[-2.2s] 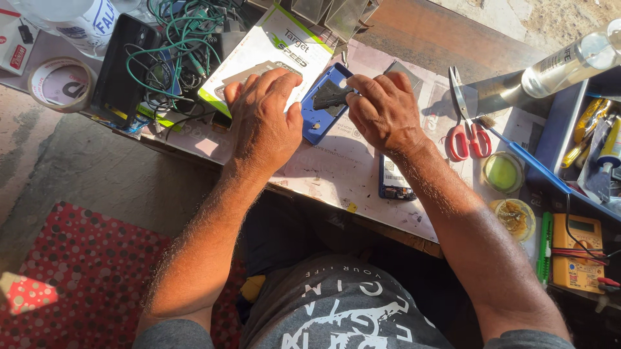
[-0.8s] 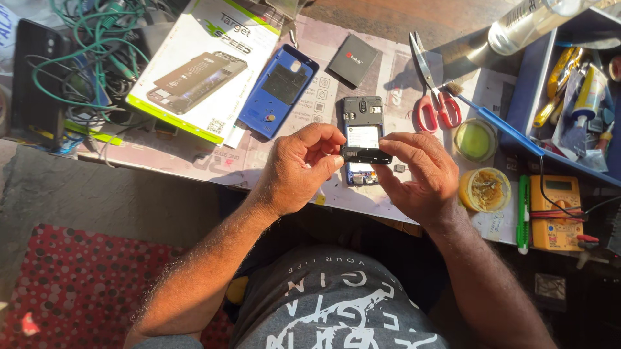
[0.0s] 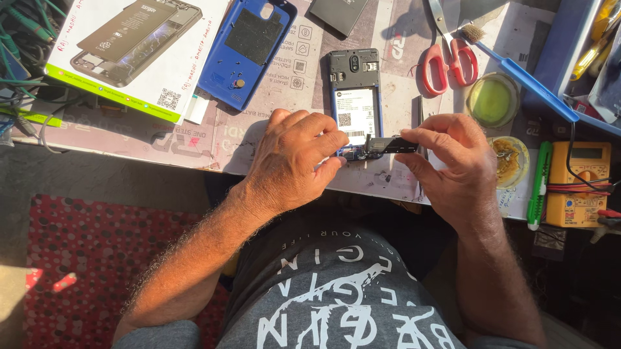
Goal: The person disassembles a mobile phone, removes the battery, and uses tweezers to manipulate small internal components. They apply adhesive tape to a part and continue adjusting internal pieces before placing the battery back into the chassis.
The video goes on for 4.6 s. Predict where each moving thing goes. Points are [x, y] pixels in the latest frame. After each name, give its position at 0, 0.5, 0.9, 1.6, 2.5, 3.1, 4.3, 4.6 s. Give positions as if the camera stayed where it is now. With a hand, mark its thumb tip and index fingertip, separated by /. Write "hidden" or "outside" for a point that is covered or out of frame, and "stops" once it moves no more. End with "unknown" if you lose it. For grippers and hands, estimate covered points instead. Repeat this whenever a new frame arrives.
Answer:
black plastic phone bottom cover strip: [392, 145] [369, 185] [367, 179] [362, 185] stops
left hand: [339, 163]/[343, 144] [330, 148]/[339, 127] [327, 145]/[332, 126] [325, 147]/[329, 127] [325, 147]/[331, 135] [330, 168]/[342, 161] [335, 163]/[332, 153] [335, 161]/[336, 153]
right hand: [394, 161]/[404, 133] [381, 201]/[384, 177] [375, 185]/[381, 162] [352, 168]/[355, 155] [358, 157]/[364, 151] [361, 158]/[366, 152] [360, 161]/[366, 158] [359, 162]/[365, 159]

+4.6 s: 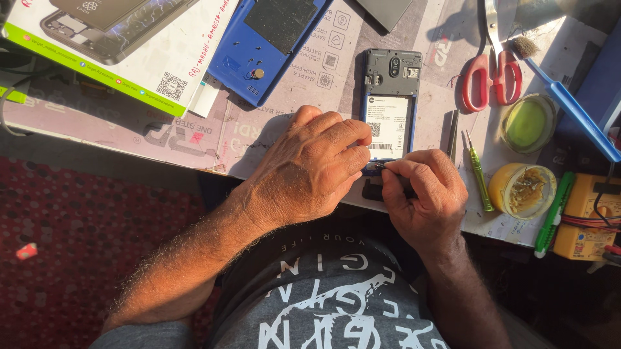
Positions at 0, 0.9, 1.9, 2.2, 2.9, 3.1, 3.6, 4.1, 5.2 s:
left hand: [360, 170]/[362, 162] [367, 180]/[365, 156] [367, 177]/[373, 141] [365, 176]/[374, 141] [362, 175]/[374, 143] [353, 159]/[374, 143] [359, 160]/[373, 141] [359, 160]/[370, 149] [352, 152]/[370, 142]
right hand: [383, 169]/[391, 168] [392, 201]/[404, 186] [397, 190]/[412, 175] [397, 206]/[408, 204] [403, 210]/[412, 207] [404, 212]/[413, 209] [435, 190]/[446, 190] [410, 204]/[421, 197] [439, 186]/[451, 180]

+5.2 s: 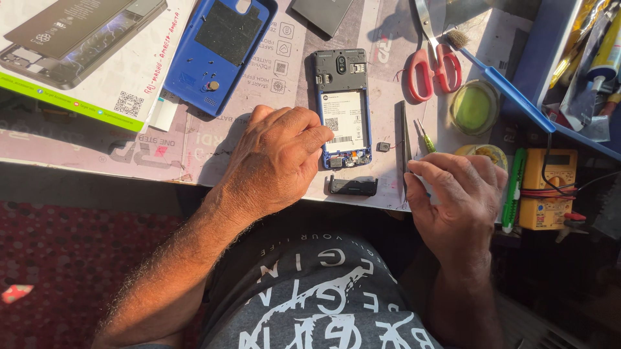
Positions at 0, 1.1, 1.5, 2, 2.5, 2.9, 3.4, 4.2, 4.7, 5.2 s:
tiny phone speaker with wires: [383, 146] [359, 145] [345, 155] [343, 156] [345, 161] [343, 160] [338, 159] [341, 157] [392, 129] hidden
left hand: [315, 149]/[329, 137] [313, 155]/[326, 132] [340, 175]/[351, 144] [343, 166]/[350, 146] [350, 171]/[356, 153] [347, 169]/[354, 151] [344, 168]/[346, 150] [345, 168]/[348, 150] [330, 145]/[338, 118] [321, 148]/[332, 127]
right hand: [403, 173]/[411, 165] [375, 153]/[364, 144] [366, 160]/[359, 151] [362, 177]/[354, 149] [362, 169]/[347, 158] [370, 157]/[347, 157] [364, 174]/[343, 160] [366, 161]/[347, 159] [400, 144]/[402, 131] [369, 161]/[372, 146]

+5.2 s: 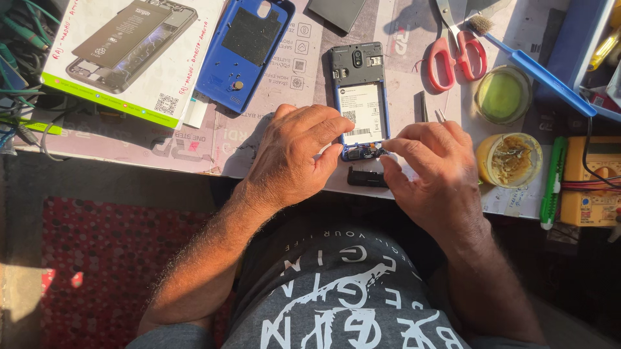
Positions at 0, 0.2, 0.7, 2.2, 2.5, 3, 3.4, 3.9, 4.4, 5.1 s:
right hand: [387, 162]/[389, 146] [364, 166]/[362, 150] [361, 162]/[360, 150] [369, 148]/[370, 140] [366, 149]/[367, 141] [363, 154]/[366, 146] [364, 162]/[368, 150] [361, 158]/[367, 145] [374, 169]/[360, 157] [389, 159]/[390, 149]

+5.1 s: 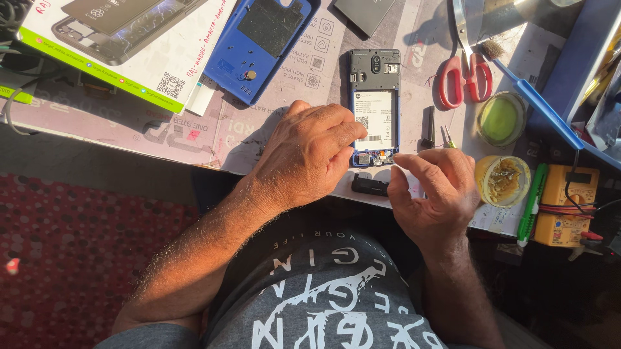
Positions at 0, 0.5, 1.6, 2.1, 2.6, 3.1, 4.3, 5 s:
roll of white adhesive tape: hidden hidden outside outside [137, 221] [349, 260] [444, 229] [438, 244]
left hand: [349, 150]/[362, 135] [351, 142]/[354, 130] [363, 283]/[380, 181] [25, 160]/[14, 164] outside [299, 222]/[319, 206] [423, 230]/[435, 221] [427, 242]/[429, 231]
right hand: [395, 168]/[400, 159] [449, 207]/[431, 182] [400, 184]/[376, 177] [375, 161]/[355, 177] [339, 199]/[331, 198] [369, 208]/[376, 176] [422, 208]/[408, 182] [420, 207]/[404, 186]

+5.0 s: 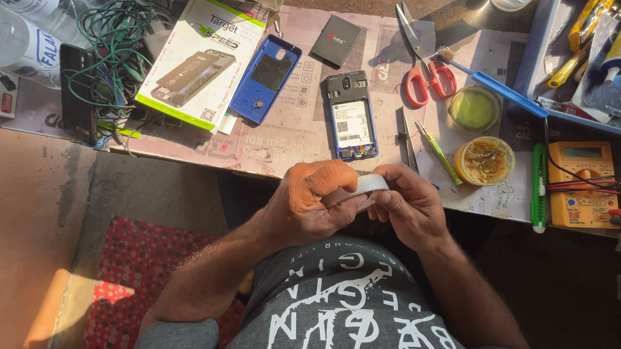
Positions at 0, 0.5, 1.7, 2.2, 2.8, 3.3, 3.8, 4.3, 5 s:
roll of white adhesive tape: [357, 192] [358, 192] [358, 181] [362, 179] [355, 184] [355, 187] [352, 188] [357, 201] [351, 182]
left hand: [363, 202]/[355, 187] [369, 197]/[357, 181] [359, 192]/[350, 186] [356, 196]/[354, 181] [358, 200]/[346, 190] [354, 207]/[351, 193] [353, 206]/[344, 203] [358, 219]/[359, 207] [334, 195]/[327, 183]
right hand: [383, 192]/[371, 178] [381, 189]/[365, 178] [384, 175]/[370, 164] [384, 180]/[368, 168] [383, 184]/[365, 173] [382, 189]/[364, 186] [383, 191]/[366, 186] [389, 208]/[371, 196] [369, 213]/[378, 190]

